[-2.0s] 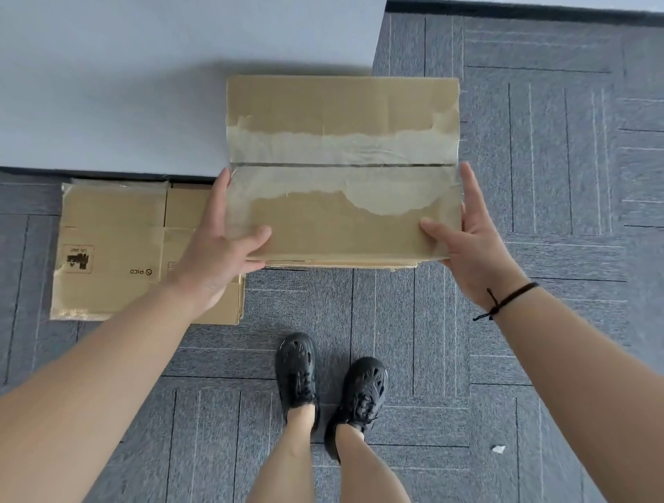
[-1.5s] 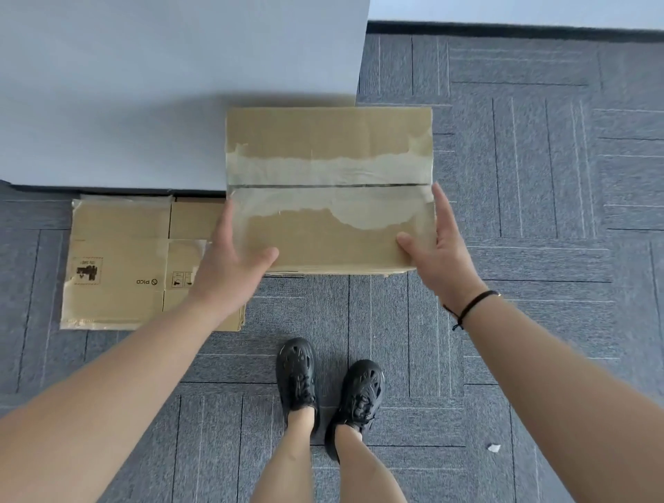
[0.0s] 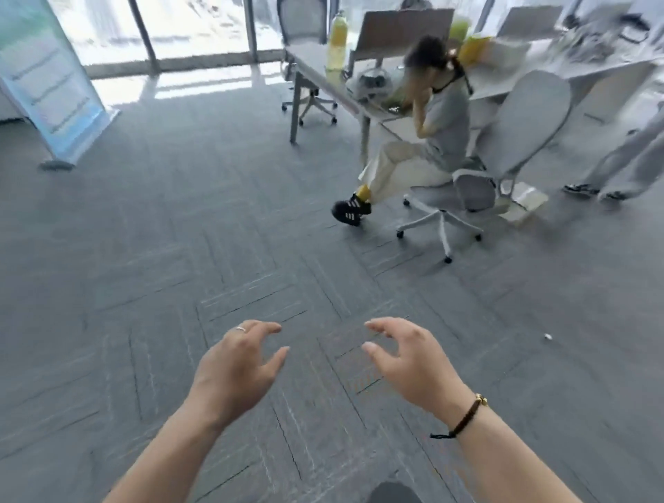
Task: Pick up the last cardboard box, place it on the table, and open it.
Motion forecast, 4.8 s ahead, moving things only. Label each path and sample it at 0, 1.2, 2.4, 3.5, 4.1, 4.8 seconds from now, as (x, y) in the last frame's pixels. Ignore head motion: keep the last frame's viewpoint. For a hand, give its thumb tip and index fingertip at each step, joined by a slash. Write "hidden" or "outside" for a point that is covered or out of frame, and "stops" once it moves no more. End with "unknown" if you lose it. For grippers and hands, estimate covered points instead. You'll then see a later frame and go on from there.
left hand: (287, 346)/(281, 327) outside outside (614, 112)/(604, 112) (548, 169)/(538, 170) (530, 196)/(522, 198)
right hand: (365, 344)/(364, 325) outside outside (629, 109)/(619, 107) (562, 163)/(554, 158) (541, 191)/(532, 181)

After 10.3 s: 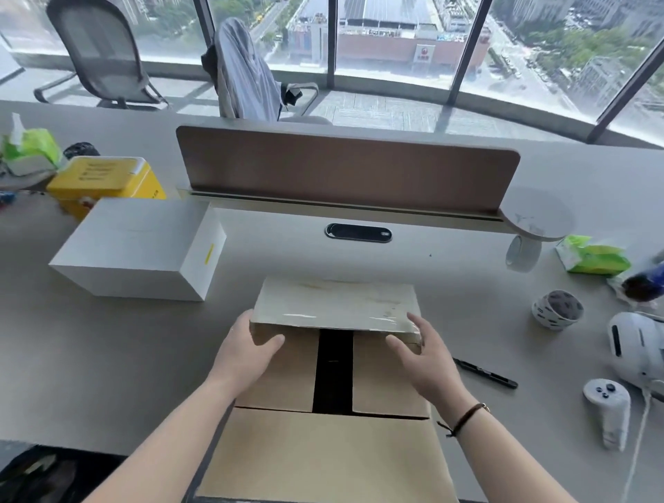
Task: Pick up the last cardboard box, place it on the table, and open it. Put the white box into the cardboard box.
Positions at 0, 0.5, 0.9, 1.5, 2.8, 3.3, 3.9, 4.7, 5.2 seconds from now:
brown cardboard box with torn tape marks: (334, 373) (336, 350) (335, 349) (337, 352) (348, 327) stops
white box: (141, 249) (141, 249) (141, 249) (141, 249) (141, 249) (141, 249) (146, 240) (113, 216) (93, 137)
left hand: (279, 335)/(264, 312) (301, 283)/(284, 256) (333, 335)/(313, 282) (228, 312)/(235, 276) (221, 309)/(214, 272) (91, 262)/(87, 240) (82, 273)/(86, 229) (57, 250)/(56, 206) (17, 178)/(1, 90)
right hand: (391, 335)/(409, 312) (384, 287)/(405, 260) (347, 318)/(355, 281) (431, 325)/(419, 294) (299, 320)/(310, 271) (151, 275)/(174, 238) (148, 280)/(174, 234) (112, 255)/(142, 208) (98, 202)/(134, 130)

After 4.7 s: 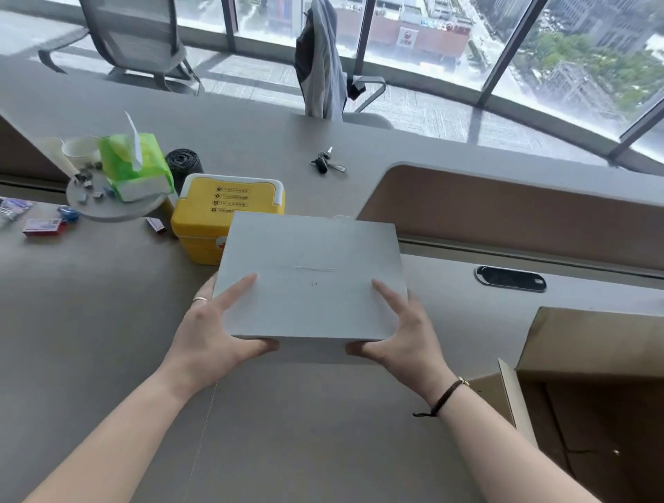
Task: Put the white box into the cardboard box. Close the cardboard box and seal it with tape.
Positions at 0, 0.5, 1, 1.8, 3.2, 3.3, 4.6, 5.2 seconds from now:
brown cardboard box with torn tape marks: (591, 420) (591, 420) (591, 420) (591, 420) (591, 420) (602, 469) (618, 472) (647, 482)
white box: (311, 282) (507, 242) outside outside outside stops
left hand: (278, 347)/(258, 276) (443, 330)/(420, 172) outside outside outside/(623, 489) outside/(621, 474) outside outside
right hand: (348, 351)/(371, 281) (523, 353)/(579, 239) outside outside outside outside outside outside

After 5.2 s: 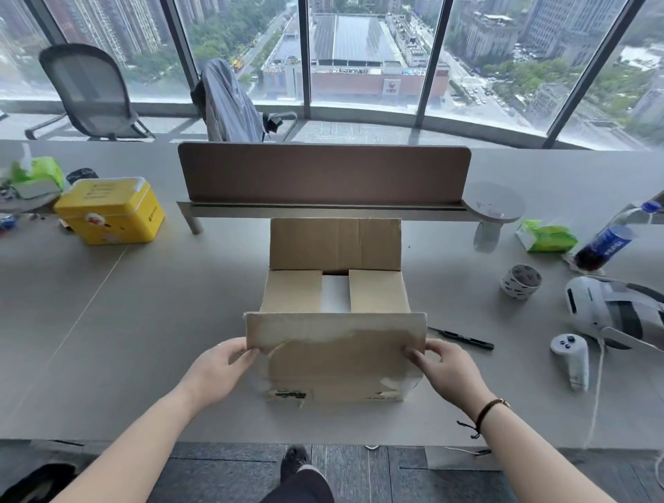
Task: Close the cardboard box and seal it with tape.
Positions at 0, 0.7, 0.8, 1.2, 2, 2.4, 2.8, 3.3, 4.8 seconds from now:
brown cardboard box with torn tape marks: (335, 322) (335, 313) (336, 310) (334, 305) (335, 327) stops
roll of clear tape: (487, 236) (487, 236) (487, 236) (487, 236) (487, 236) (487, 236) (487, 236) (487, 236) (507, 216)
left hand: (257, 350)/(267, 346) (270, 300)/(256, 285) (274, 268)/(260, 260) (257, 223)/(278, 230) (281, 309)/(284, 294) (281, 306)/(289, 291) (311, 290)/(311, 288) (439, 263)/(435, 258) (513, 191)/(516, 187)
right hand: (403, 347)/(404, 351) (391, 302)/(415, 278) (388, 277)/(411, 262) (402, 221)/(396, 237) (385, 303)/(390, 286) (385, 299)/(390, 286) (393, 299)/(401, 280) (498, 284)/(507, 269) (519, 192)/(508, 197)

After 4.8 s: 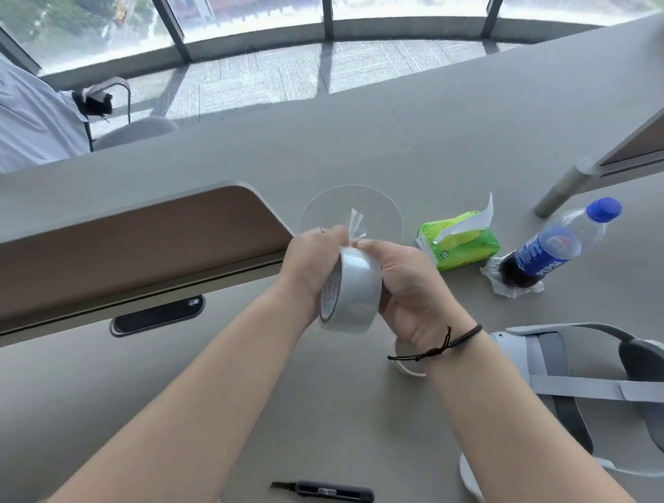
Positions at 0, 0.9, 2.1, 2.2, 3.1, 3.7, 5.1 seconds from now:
roll of clear tape: (351, 290) outside outside outside outside outside outside
left hand: (346, 247)/(342, 250) outside outside outside outside outside outside
right hand: (353, 252)/(343, 258) outside outside outside outside outside outside

